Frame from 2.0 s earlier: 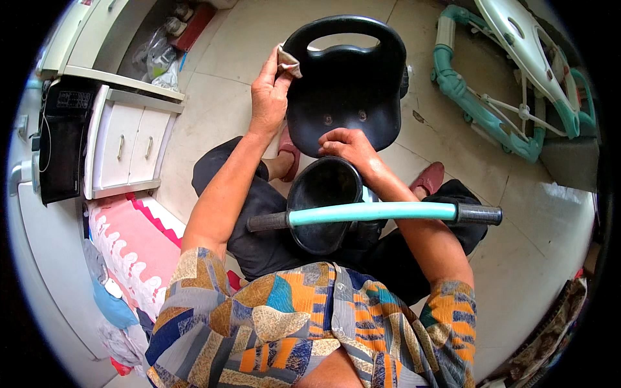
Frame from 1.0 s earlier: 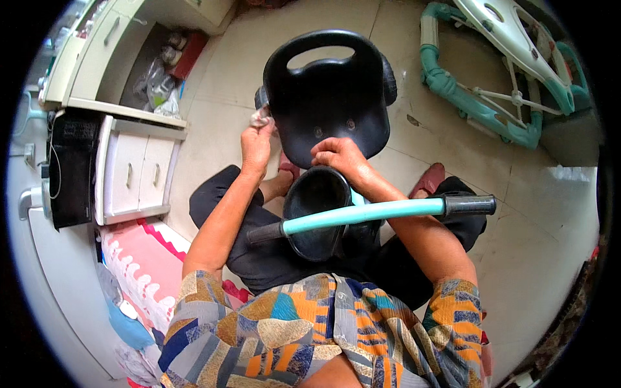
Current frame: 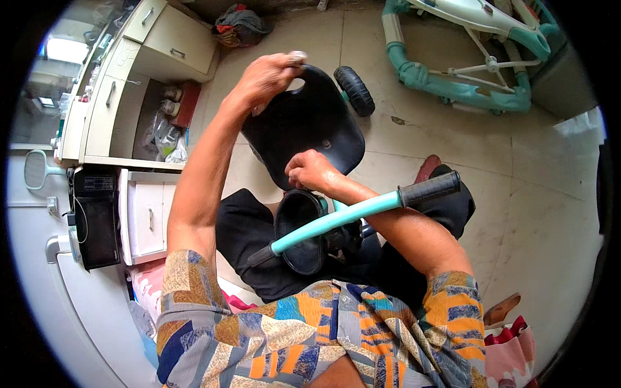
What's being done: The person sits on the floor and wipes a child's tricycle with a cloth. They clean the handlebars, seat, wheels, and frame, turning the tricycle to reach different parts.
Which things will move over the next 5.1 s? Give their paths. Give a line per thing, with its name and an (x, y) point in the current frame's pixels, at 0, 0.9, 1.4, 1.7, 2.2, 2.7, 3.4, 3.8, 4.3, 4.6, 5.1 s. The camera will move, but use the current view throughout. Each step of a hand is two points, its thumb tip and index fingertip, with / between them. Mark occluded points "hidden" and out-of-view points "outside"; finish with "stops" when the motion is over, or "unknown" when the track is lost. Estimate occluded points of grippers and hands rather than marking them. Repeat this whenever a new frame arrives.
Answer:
teal and black child's tricycle: (315, 145) (316, 148) (333, 159) (322, 143) (324, 154) (334, 157) (318, 153) (302, 175) (316, 163) (319, 160) (307, 129)
pink-patterned white cloth: (297, 58) (254, 72) (355, 110) (361, 170) (303, 138) (329, 112) (292, 148) (305, 143) (331, 125) (367, 102) (386, 99)
left hand: (295, 68)/(297, 64) (273, 86)/(265, 65) (357, 137)/(358, 132) (350, 186)/(348, 180) (278, 174)/(291, 159) (336, 142)/(334, 131) (293, 180)/(294, 173) (312, 158)/(314, 145) (326, 253)/(317, 209) (329, 233)/(306, 197) (302, 184)/(288, 142)
right hand: (293, 175)/(289, 173) (291, 176)/(288, 175) (296, 179)/(293, 176) (299, 196)/(298, 193) (304, 181)/(303, 182) (306, 183)/(305, 184) (308, 190)/(310, 187) (309, 175)/(320, 149) (343, 134)/(337, 126) (378, 106)/(375, 101) (412, 102)/(396, 90)

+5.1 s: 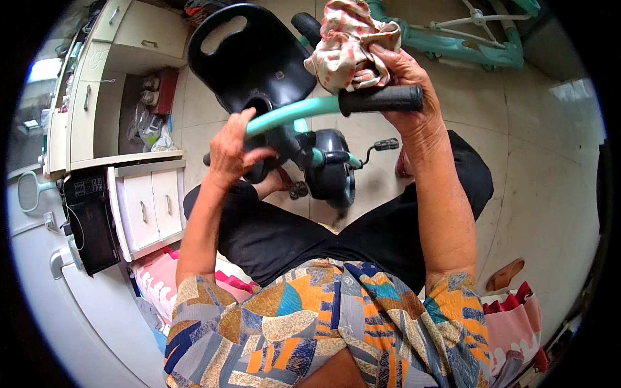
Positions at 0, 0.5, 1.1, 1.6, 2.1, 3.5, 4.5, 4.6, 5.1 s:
teal and black child's tricycle: (274, 92) (267, 83) (254, 60) (251, 84) (274, 71) (233, 110) (267, 69) (269, 73) (282, 78)
pink-patterned white cloth: (351, 47) (363, 24) (321, 77) (300, 101) (319, 95) (260, 68) (309, 98) (309, 96) (322, 99)
left hand: (275, 150)/(254, 108) (233, 96)/(228, 84) (234, 112)/(238, 131) (321, 137)/(330, 140) (215, 28)/(202, 28) (156, 108)/(163, 111) (189, 81)/(198, 81) (200, 86)/(208, 85) (225, 121)/(196, 91)
right hand: (381, 46)/(363, 37) (385, 32)/(378, 26) (329, 82)/(323, 77) (293, 108)/(284, 106) (312, 120)/(302, 117) (278, 85)/(276, 87) (314, 102)/(305, 98) (310, 101)/(304, 97) (321, 111)/(314, 100)

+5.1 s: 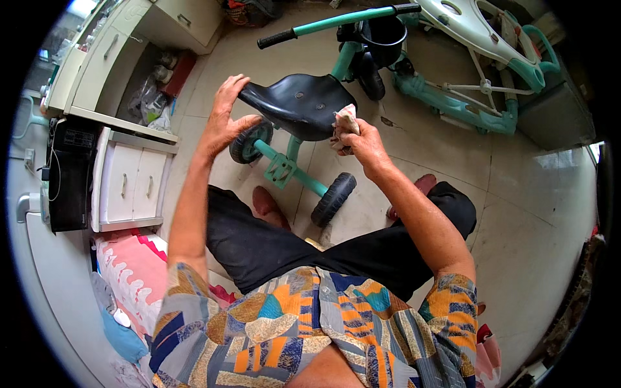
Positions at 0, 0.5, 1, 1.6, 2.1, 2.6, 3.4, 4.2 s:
teal and black child's tricycle: (322, 97) (322, 96) (322, 104) (318, 107) (321, 106) (340, 113) stops
pink-patterned white cloth: (344, 126) (352, 121) (371, 122) (378, 117) (363, 92) (311, 93) (314, 115) (347, 126)
left hand: (257, 117)/(241, 80) (288, 126)/(267, 105) (321, 143)/(293, 122) (258, 108)/(273, 126) (262, 117)/(278, 112) (280, 109)/(279, 92) (297, 103)/(299, 102) (336, 145)/(360, 115)
right hand: (341, 136)/(336, 125) (355, 136)/(345, 125) (377, 133)/(369, 126) (380, 131)/(377, 117) (362, 99)/(361, 100) (314, 98)/(309, 97) (343, 112)/(345, 111) (361, 127)/(359, 124)

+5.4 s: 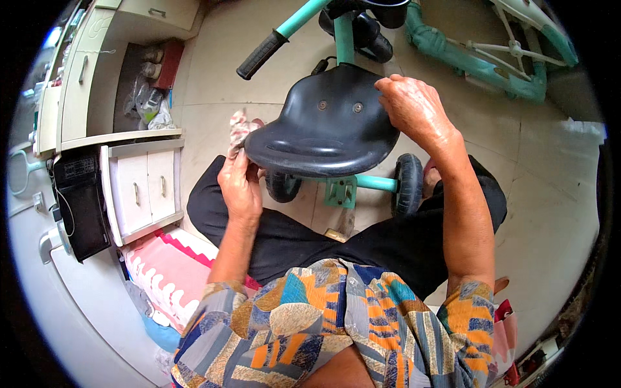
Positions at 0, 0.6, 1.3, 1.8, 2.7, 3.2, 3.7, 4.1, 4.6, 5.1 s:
teal and black child's tricycle: (341, 97) (341, 97) (341, 97) (341, 97) (341, 97) (341, 97) (341, 97) (341, 97) (341, 97) (355, 106)
pink-patterned white cloth: (241, 131) (328, 150) (396, 127) (367, 73) (325, 161) (307, 153) (323, 177) (366, 151) (374, 151) (375, 134)
left hand: (240, 149)/(247, 136) (324, 177)/(323, 150) (388, 134)/(396, 134) (348, 75)/(370, 71) (302, 184)/(317, 160) (288, 141)/(296, 136) (313, 156)/(311, 153) (370, 162)/(369, 160) (372, 193)/(374, 179) (310, 158)/(290, 140)
right hand: (388, 98)/(386, 91) (401, 90)/(399, 83) (439, 94)/(435, 89) (452, 95)/(447, 92) (432, 99)/(426, 92) (425, 99)/(414, 93) (426, 103)/(414, 94) (432, 112)/(427, 102) (391, 169)/(394, 164) (377, 123)/(374, 123)

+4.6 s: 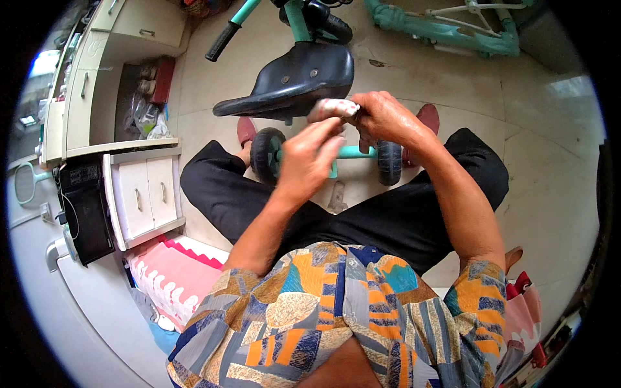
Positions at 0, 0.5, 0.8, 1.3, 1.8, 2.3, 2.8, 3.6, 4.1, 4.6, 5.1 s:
teal and black child's tricycle: (305, 66) (304, 66) (295, 67) (274, 53) (262, 55) (269, 60) (273, 69) (282, 82) (284, 81) (287, 82) (279, 62)
pink-patterned white cloth: (336, 110) (345, 104) (347, 69) (314, 66) (294, 81) (315, 99) (335, 118) (328, 136) (310, 132) (350, 130) (381, 122)
left hand: (332, 139)/(333, 127) (267, 112)/(251, 103) (261, 113)/(245, 107) (243, 82)/(228, 88) (246, 77)/(229, 92) (249, 76)/(237, 91) (242, 73)/(248, 87) (248, 73)/(249, 88) (252, 74)/(252, 82) (255, 75)/(249, 83) (255, 82)/(250, 87)
right hand: (356, 122)/(358, 120) (345, 93)/(342, 94) (339, 62)/(345, 58) (310, 70)/(314, 69) (294, 96)/(296, 97) (334, 119)/(334, 116) (350, 133)/(347, 128) (333, 139)/(327, 134) (317, 142)/(311, 140) (355, 134)/(352, 133) (386, 128)/(384, 122)

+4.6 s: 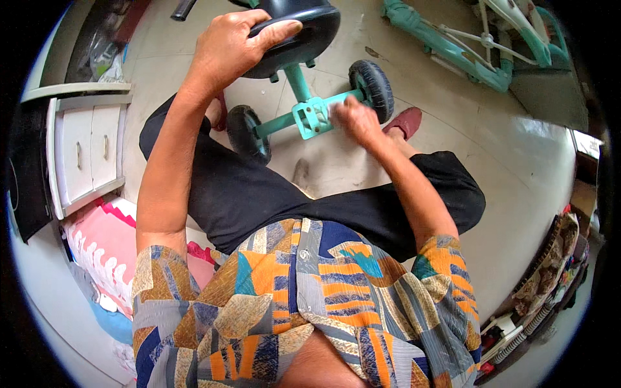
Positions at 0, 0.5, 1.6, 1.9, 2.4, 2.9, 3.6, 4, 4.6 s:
teal and black child's tricycle: (291, 47) (296, 20) outside outside (307, 16) (339, 31) (340, 31) (329, 32) (333, 30)
pink-patterned white cloth: (336, 113) (367, 113) (353, 77) (350, 69) (390, 95) (390, 133) (348, 134) (378, 126) (347, 133)
left hand: (292, 29)/(269, 35) (294, 38)/(270, 40) (296, 65)/(260, 47) (294, 62)/(258, 49) (292, 46)/(266, 45) (314, 37)/(301, 31) (298, 29)/(278, 33) stops
right hand: (340, 118)/(336, 116) (371, 119)/(370, 113) (349, 80)/(351, 79) (350, 73)/(354, 72) (372, 102)/(388, 94) (390, 123)/(393, 130) (375, 131)/(363, 125) (383, 123)/(374, 121) (374, 122)/(359, 117)

